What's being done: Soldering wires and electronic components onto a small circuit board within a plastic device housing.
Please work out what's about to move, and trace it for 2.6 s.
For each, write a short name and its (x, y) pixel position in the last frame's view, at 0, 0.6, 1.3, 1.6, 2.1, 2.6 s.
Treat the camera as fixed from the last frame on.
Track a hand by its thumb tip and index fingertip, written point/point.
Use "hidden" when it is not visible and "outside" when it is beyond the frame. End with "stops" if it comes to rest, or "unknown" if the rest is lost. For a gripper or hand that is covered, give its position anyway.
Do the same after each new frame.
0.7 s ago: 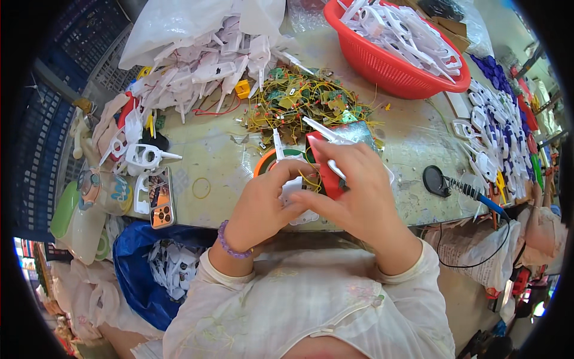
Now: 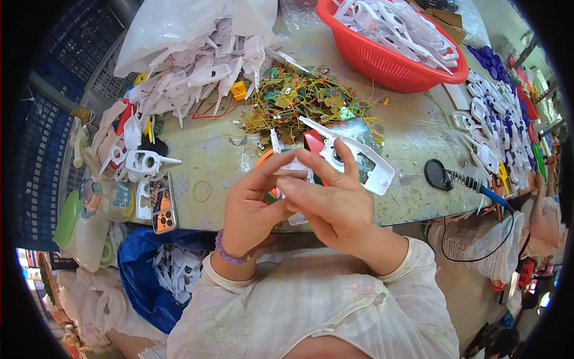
small circuit board with yellow wires: (273, 191) (277, 185) (268, 184) (310, 180) (316, 205) hidden
left hand: (300, 204)/(296, 165) (299, 181)/(301, 169) (264, 172)/(265, 164) (323, 177)/(325, 170) (337, 182)/(340, 178) (341, 181)/(342, 176)
right hand: (299, 201)/(283, 188) (363, 188)/(366, 168) (370, 166)/(374, 162) (357, 182)/(365, 177) (373, 157)/(372, 136) (484, 206)/(485, 206)

